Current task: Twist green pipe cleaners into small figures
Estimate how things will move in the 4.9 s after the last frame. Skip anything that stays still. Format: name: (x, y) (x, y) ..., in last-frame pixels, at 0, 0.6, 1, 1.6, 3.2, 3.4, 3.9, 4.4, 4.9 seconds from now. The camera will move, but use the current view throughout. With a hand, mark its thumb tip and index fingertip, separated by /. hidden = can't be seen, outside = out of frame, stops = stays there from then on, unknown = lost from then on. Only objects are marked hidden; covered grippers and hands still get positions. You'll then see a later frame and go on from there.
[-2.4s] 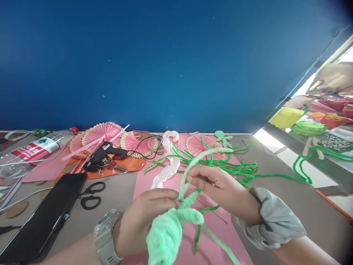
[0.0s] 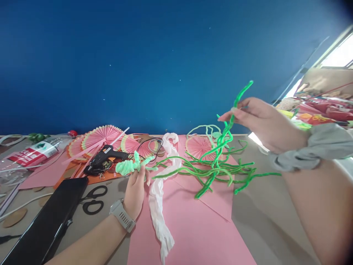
light green pipe cleaner flower: (130, 166) (130, 167) (136, 165) (138, 164) (139, 172) (138, 175) (138, 172) (141, 171) (146, 171)
bright green pipe cleaner: (229, 124) (219, 124) (196, 154) (197, 185) (200, 143) stops
bright green pipe cleaner: hidden hidden hidden hidden (229, 203) (238, 214) (215, 229) (175, 181) (193, 214)
bunch of dark green pipe cleaners: (216, 169) (219, 173) (211, 177) (225, 169) (218, 174) stops
left hand: (144, 167)/(146, 182) (145, 167)/(147, 183) (149, 169)/(154, 163) (150, 168)/(152, 168) (155, 176)/(156, 177) (154, 180)/(154, 179) (153, 176)/(155, 179) (147, 174)/(153, 175) (156, 179)/(159, 187)
right hand: (235, 107)/(237, 111) (222, 104)/(227, 104) (194, 134)/(198, 138) (203, 181)/(205, 189) (209, 148)/(224, 155) (222, 174)/(231, 178) (184, 179)/(176, 175) (175, 182)/(168, 181) (174, 178)/(176, 186)

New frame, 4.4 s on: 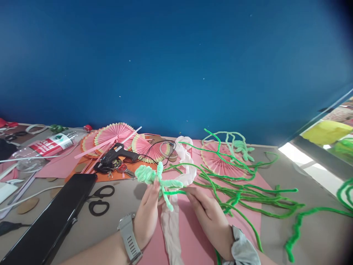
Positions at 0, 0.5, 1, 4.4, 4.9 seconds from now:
light green pipe cleaner flower: (151, 177) (157, 177) (164, 188) (178, 209) (162, 188)
bright green pipe cleaner: (190, 194) (214, 243) (218, 250) outside (210, 264)
left hand: (158, 181)/(164, 183) (168, 188)/(170, 198) (179, 195)/(184, 206) (179, 206)/(190, 202) (177, 195)/(180, 196)
right hand: (190, 195)/(182, 192) (189, 190)/(189, 200) (188, 193)/(186, 196) (189, 209)/(181, 218) (186, 203)/(183, 215)

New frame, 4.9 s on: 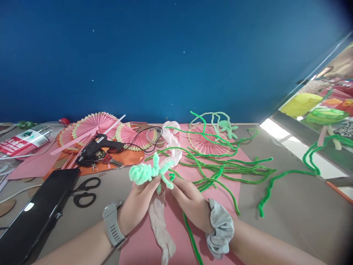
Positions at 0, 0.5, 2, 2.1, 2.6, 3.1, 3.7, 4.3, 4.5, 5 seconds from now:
light green pipe cleaner flower: (146, 173) (147, 170) (158, 168) (162, 176) (161, 177) (154, 168) (157, 175) (155, 174) (155, 175) (156, 178)
bright green pipe cleaner: (190, 233) (200, 235) hidden hidden outside outside (220, 259) (219, 260) (219, 254) (210, 244)
left hand: (160, 178)/(165, 179) (156, 178)/(164, 183) (164, 179)/(164, 190) (162, 181)/(164, 191) (163, 186)/(164, 197) (164, 178)/(165, 193) (165, 181)/(169, 194) (170, 183)/(171, 185) (168, 184)/(168, 185) (166, 183)/(164, 188)
right hand: (169, 183)/(167, 195) (173, 180)/(173, 188) (173, 188)/(168, 186) (172, 191)/(167, 185) (175, 184)/(167, 181) (175, 184)/(168, 179) (174, 181)/(171, 178) (175, 180)/(173, 183) (174, 179)/(172, 185) (172, 178)/(172, 189)

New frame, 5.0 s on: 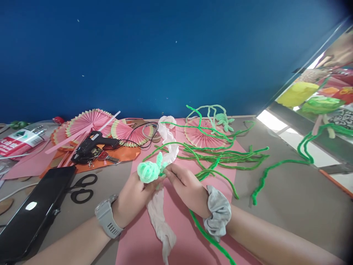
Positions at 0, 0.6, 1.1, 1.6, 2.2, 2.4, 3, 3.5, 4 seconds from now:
light green pipe cleaner flower: (150, 172) (152, 160) (151, 161) (154, 163) stops
bright green pipe cleaner: (202, 230) (203, 231) (205, 239) (213, 243) (225, 237) (228, 238) (228, 245) (224, 241) (222, 243)
left hand: (160, 176)/(159, 181) (158, 168)/(159, 160) (158, 167)/(159, 160) (160, 169)/(162, 157) (160, 169)/(163, 160) (160, 170)/(163, 159) (160, 171)/(163, 158) (159, 169)/(162, 157) (159, 170)/(162, 161)
right hand: (166, 170)/(166, 181) (168, 169)/(168, 176) (166, 175)/(164, 172) (168, 173)/(167, 176) (166, 170)/(166, 176) (166, 173)/(165, 178) (169, 178)/(167, 179) (168, 172)/(167, 172) (165, 172)/(166, 176)

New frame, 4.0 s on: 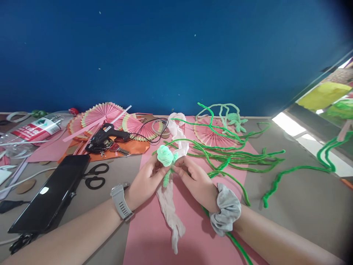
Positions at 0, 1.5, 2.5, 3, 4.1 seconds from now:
light green pipe cleaner flower: (165, 157) (162, 157) (159, 158) (160, 159) (164, 165)
left hand: (171, 164)/(174, 156) (172, 164)/(173, 180) (170, 164)/(173, 179) (171, 166)/(175, 175) (173, 171)/(175, 175)

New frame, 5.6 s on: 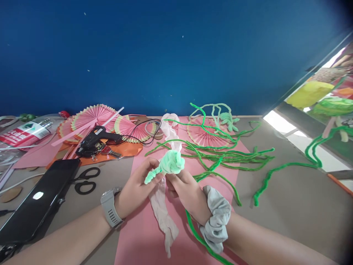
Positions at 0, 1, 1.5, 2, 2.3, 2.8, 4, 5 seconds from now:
light green pipe cleaner flower: (169, 163) (169, 165) (170, 162) (171, 162) (159, 159) (151, 157) (168, 165) (151, 160)
bright green pipe cleaner: (196, 234) (197, 237) (201, 238) (205, 239) (231, 237) (229, 237) (243, 248) (218, 236)
left hand: (162, 172)/(162, 170) (158, 172)/(164, 173) (160, 172)/(165, 178) (161, 172)/(169, 176) (160, 170)/(163, 176) (160, 167)/(158, 178) (162, 176)/(167, 180) (161, 168)/(163, 180)

